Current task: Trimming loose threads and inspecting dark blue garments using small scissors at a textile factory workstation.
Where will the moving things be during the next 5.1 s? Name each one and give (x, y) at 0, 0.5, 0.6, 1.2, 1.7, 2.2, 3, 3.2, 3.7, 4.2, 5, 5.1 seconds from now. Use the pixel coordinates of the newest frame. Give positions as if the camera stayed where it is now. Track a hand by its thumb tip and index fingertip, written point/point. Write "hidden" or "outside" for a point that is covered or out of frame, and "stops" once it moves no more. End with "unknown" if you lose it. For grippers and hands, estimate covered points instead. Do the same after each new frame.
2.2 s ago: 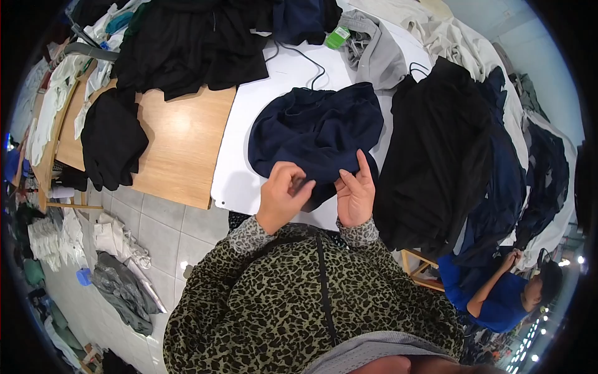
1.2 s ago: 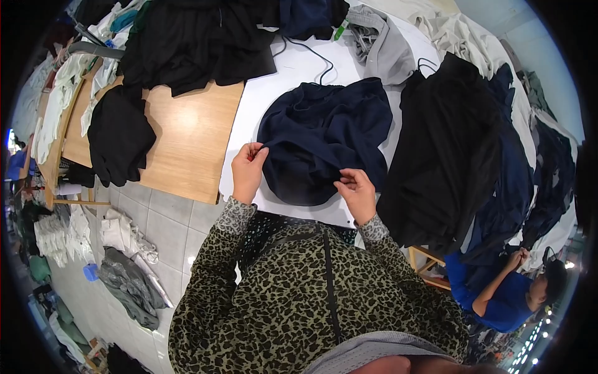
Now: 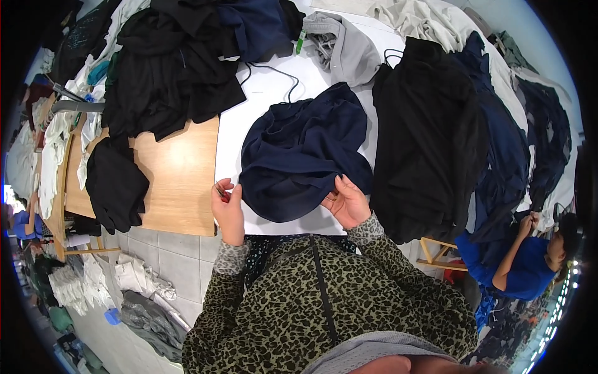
small red-handled thread snips: (222, 192) (233, 185) (236, 184) (250, 176) (256, 175) (259, 169) (275, 167) (262, 169) (269, 180) (271, 179) stops
left hand: (240, 185)/(234, 181) (293, 207)/(291, 196) (289, 202)/(287, 194) (261, 170)/(264, 175) (273, 171)/(274, 177) (277, 166)/(277, 172) (294, 169)/(293, 174) (274, 162)/(271, 160) (287, 180)/(287, 181) (290, 181)/(290, 183) (295, 182)/(295, 184) (294, 179)/(293, 179)
right hand: (340, 175)/(330, 172) (323, 183)/(321, 166) (318, 186)/(313, 173) (317, 173)/(315, 184) (312, 181)/(305, 186) (310, 199)/(310, 203) (305, 197)/(299, 197) (309, 187)/(300, 179) (305, 196)/(299, 174) (308, 193)/(304, 175) stops

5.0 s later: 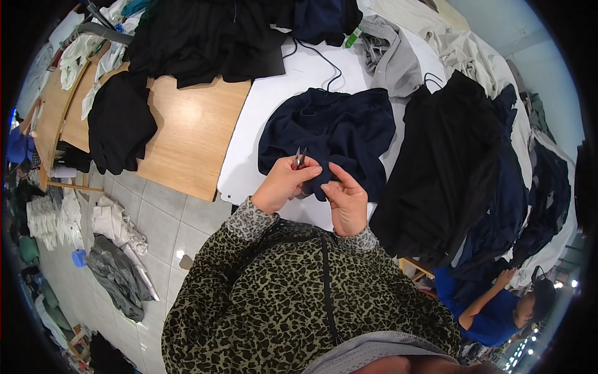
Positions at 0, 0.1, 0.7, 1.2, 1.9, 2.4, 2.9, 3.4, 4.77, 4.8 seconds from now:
small red-handled thread snips: (299, 160) (297, 160) (303, 167) (301, 169) (316, 180) (306, 173) (287, 160) (286, 173) (299, 171) (299, 171)
left hand: (318, 168)/(316, 171) (317, 166)/(316, 165) (318, 171)/(318, 172) (313, 180)/(308, 158) (321, 191)/(313, 168) (315, 184)/(304, 161) (304, 158)/(305, 160) (303, 177)/(297, 158) (316, 180)/(313, 181) (316, 181)/(313, 181)
right hand: (324, 188)/(329, 165) (325, 186)/(331, 164) (327, 187)/(334, 164) (335, 179)/(338, 160) (329, 183)/(339, 161) (330, 183)/(340, 160) (329, 187)/(337, 160) (335, 179)/(341, 160) stops

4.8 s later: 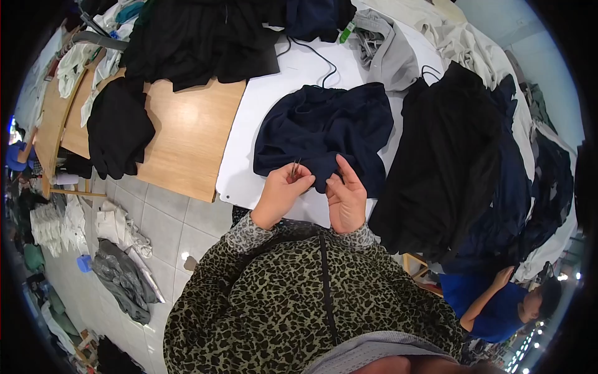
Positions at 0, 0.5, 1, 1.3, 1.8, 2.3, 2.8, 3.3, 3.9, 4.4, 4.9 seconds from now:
small red-handled thread snips: (295, 169) (291, 155) (311, 203) (318, 210) (313, 207) (308, 195) (294, 177) (280, 158) (280, 161) (278, 158) (286, 161)
left hand: (313, 178)/(310, 179) (310, 171)/(311, 149) (310, 199)/(322, 189) (316, 203)/(327, 193) (311, 202)/(318, 194) (307, 191)/(314, 184) (311, 188)/(313, 183) (300, 162)/(304, 159) stops
right hand: (331, 179)/(337, 156) (318, 190)/(317, 161) (342, 170)/(344, 170) (348, 174)/(349, 174) (342, 170)/(336, 162) (342, 171)/(339, 157) (337, 169)/(336, 156) (340, 160)/(331, 166) (325, 175)/(321, 173) (327, 176)/(322, 174) (329, 172)/(322, 172)

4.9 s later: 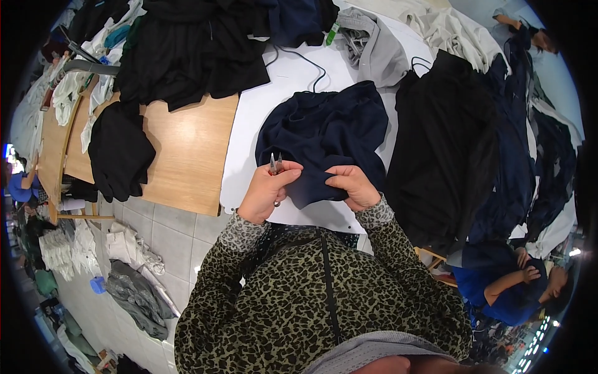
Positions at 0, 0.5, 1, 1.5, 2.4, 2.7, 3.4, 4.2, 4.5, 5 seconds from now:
small red-handled thread snips: (283, 170) (291, 173) (295, 173) (300, 174) (282, 157) (262, 157) (305, 162) (283, 168) (292, 171) (298, 166)
right hand: (327, 176)/(320, 177) (333, 161)/(319, 165) (331, 169)/(321, 173) (329, 170)/(319, 175) (331, 167)/(322, 171) (331, 170)/(320, 170) (332, 176)/(324, 177) (345, 165)/(336, 165) (323, 184)/(319, 179) (329, 184)/(322, 179)

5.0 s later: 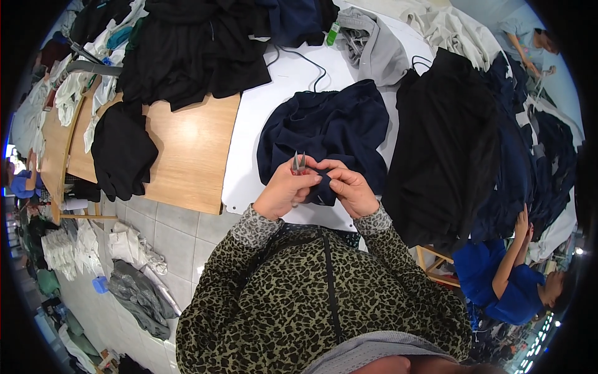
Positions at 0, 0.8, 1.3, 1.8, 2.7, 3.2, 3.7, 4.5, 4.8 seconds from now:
small red-handled thread snips: (299, 165) (304, 175) (305, 164) (311, 171) (321, 183) (298, 164) (310, 172) (314, 176) (308, 174)
left hand: (317, 178)/(316, 165) (321, 175)/(318, 175) (321, 173)/(320, 177) (320, 172)/(317, 168) (315, 180)/(315, 176) (314, 174)/(313, 177) (319, 184)/(311, 160) (326, 184)/(313, 168) (322, 182)/(310, 168)

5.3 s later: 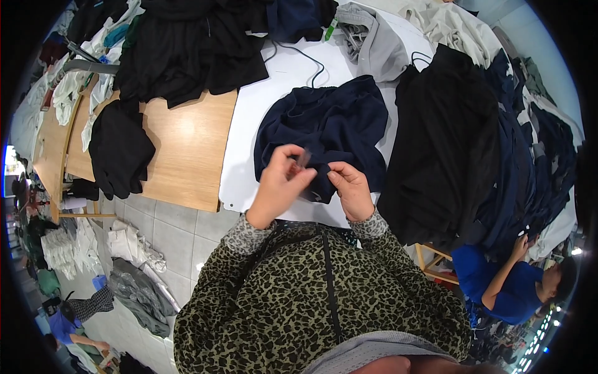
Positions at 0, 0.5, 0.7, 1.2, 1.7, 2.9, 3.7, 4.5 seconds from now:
small red-handled thread snips: (300, 164) (286, 163) (285, 163) (289, 165) (289, 165) (291, 204) (297, 168) (295, 167)
left hand: (313, 175)/(302, 152) (306, 170)/(307, 151) (306, 170)/(308, 156) (308, 175)/(311, 162) (308, 174)/(311, 161) (299, 185)/(300, 182) (311, 173)/(309, 177) (308, 171)/(306, 177)
right hand: (329, 174)/(324, 167) (332, 173)/(323, 170) (332, 173)/(323, 171) (326, 180)/(321, 177) (327, 181)/(320, 177) (338, 178)/(341, 179) (320, 182)/(317, 157) (329, 170)/(321, 157)

